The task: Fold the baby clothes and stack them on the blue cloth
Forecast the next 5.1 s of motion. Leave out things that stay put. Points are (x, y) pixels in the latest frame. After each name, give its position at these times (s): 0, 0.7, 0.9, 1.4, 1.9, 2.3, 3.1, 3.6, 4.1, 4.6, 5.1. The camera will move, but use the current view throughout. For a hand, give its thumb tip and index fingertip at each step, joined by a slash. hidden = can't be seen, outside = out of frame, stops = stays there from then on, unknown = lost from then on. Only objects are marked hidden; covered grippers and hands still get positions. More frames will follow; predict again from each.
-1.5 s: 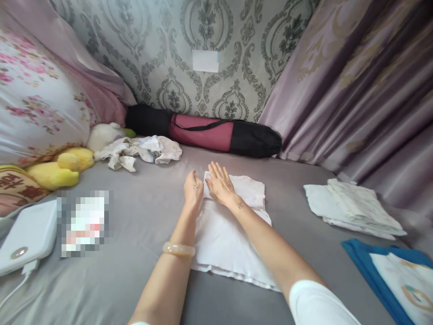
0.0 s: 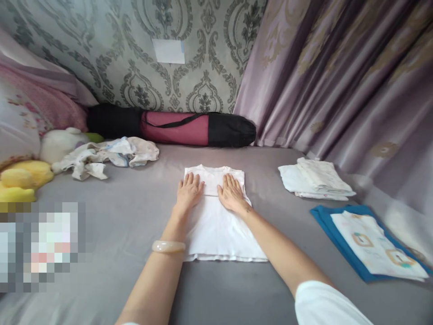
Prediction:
plain white baby shirt: (218, 215) (218, 215) (218, 215) (219, 219) (216, 218) (219, 208) (217, 189) (216, 180) stops
left hand: (202, 183)/(198, 176) (194, 186)/(190, 177) (180, 206)/(176, 198) (179, 248)/(173, 227) (166, 258)/(172, 240) (174, 226)/(173, 227) (182, 172)/(181, 177) (181, 162)/(183, 168) (183, 167)/(181, 173) (185, 192)/(180, 197) (184, 187)/(182, 189)
right hand: (220, 187)/(225, 176) (245, 193)/(248, 182) (263, 210)/(258, 199) (264, 261)/(257, 241) (268, 256)/(257, 254) (271, 229)/(262, 229) (252, 180)/(251, 183) (248, 168)/(245, 168) (244, 169)/(243, 175) (244, 191)/(248, 198) (243, 190)/(247, 193)

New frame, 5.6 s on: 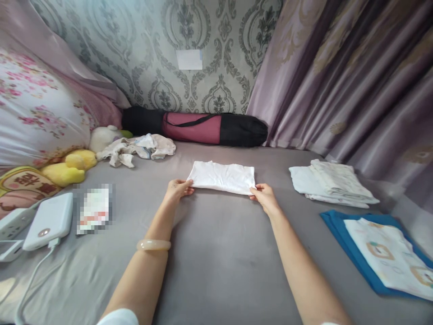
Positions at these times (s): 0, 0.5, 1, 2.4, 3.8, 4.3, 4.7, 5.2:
left hand: (194, 180)/(189, 182) (189, 184)/(188, 184) (208, 173)/(210, 169) (213, 174)/(204, 165) (185, 175)/(186, 167) (186, 171)/(189, 165) (206, 175)/(207, 168) (206, 177)/(206, 169)
right hand: (250, 188)/(255, 187) (254, 193)/(256, 188) (241, 176)/(236, 171) (234, 177)/(239, 168) (201, 173)/(207, 165) (197, 173)/(200, 165) (217, 176)/(222, 167) (240, 172)/(245, 164)

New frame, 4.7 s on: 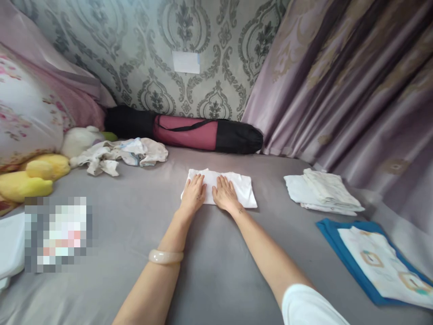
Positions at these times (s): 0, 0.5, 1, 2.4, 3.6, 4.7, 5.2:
plain white baby shirt: (216, 187) (216, 187) (216, 187) (219, 188) (203, 185) stops
left hand: (203, 185)/(204, 176) (203, 187)/(202, 178) (201, 187)/(203, 177) (191, 182)/(193, 175) (193, 175)/(197, 174) (186, 174)/(188, 183) (192, 184)/(186, 177)
right hand: (214, 186)/(219, 176) (238, 182)/(243, 173) (242, 188)/(244, 180) (246, 180)/(244, 181) (206, 170)/(209, 171) (192, 179)/(191, 178) (224, 185)/(221, 186)

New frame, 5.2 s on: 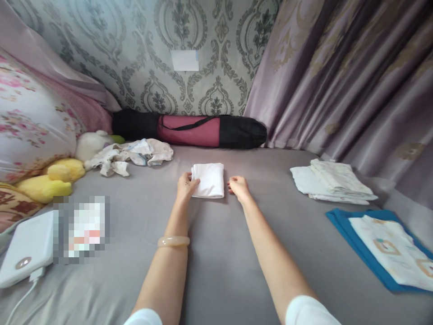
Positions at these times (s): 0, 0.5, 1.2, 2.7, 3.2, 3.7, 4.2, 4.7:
plain white baby shirt: (208, 180) (209, 178) (226, 178) (235, 183) stops
left hand: (198, 181)/(192, 174) (197, 178)/(190, 176) (215, 181)/(209, 172) (223, 189)/(226, 184) (209, 181)/(214, 178) (207, 179)/(211, 177) (208, 179)/(211, 177) (215, 177)/(217, 173)
right hand: (229, 180)/(227, 181) (216, 179)/(220, 188) (232, 181)/(235, 181) (234, 178)/(238, 171) (233, 167)/(237, 156) (218, 173)/(225, 163) (223, 172)/(227, 165) (238, 174)/(242, 169)

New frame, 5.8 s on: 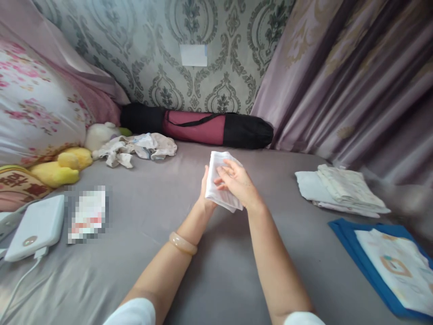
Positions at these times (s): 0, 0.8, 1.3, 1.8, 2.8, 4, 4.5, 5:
plain white baby shirt: (222, 181) (213, 177) (207, 169) (218, 179) hidden (213, 180) (219, 187) (258, 236)
left hand: (209, 166)/(228, 167) (208, 163)/(225, 159) (200, 158)/(218, 155) unknown
right hand: (219, 166)/(221, 159) (248, 156)/(260, 137) (235, 160)/(229, 152) (226, 165)/(211, 165) unknown

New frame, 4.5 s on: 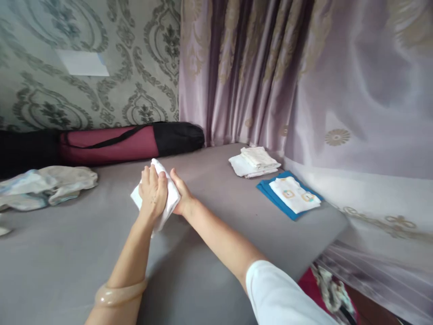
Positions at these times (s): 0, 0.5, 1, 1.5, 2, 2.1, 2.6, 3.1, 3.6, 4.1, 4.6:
plain white baby shirt: (158, 194) (204, 219) (279, 201) (335, 178) (301, 191) (300, 190) (299, 193) (299, 193) (299, 193) hidden hidden
left hand: (161, 172)/(153, 164) (193, 182)/(198, 172) (176, 184)/(181, 185) (176, 185)/(178, 188) (176, 186)/(179, 188) (176, 186)/(179, 188) (175, 186)/(178, 188) (177, 188)/(179, 190) (188, 199)/(182, 193) (178, 200)/(178, 194) (85, 199)/(83, 192)
right hand: (171, 169)/(144, 174) (208, 197)/(198, 196) (292, 198)/(283, 187) (326, 184)/(333, 167) (287, 194)/(285, 181) (287, 195)/(284, 182) (296, 179)/(297, 170) (281, 183)/(281, 176) (254, 178)/(252, 171) (191, 195)/(188, 188) (187, 199)/(187, 191)

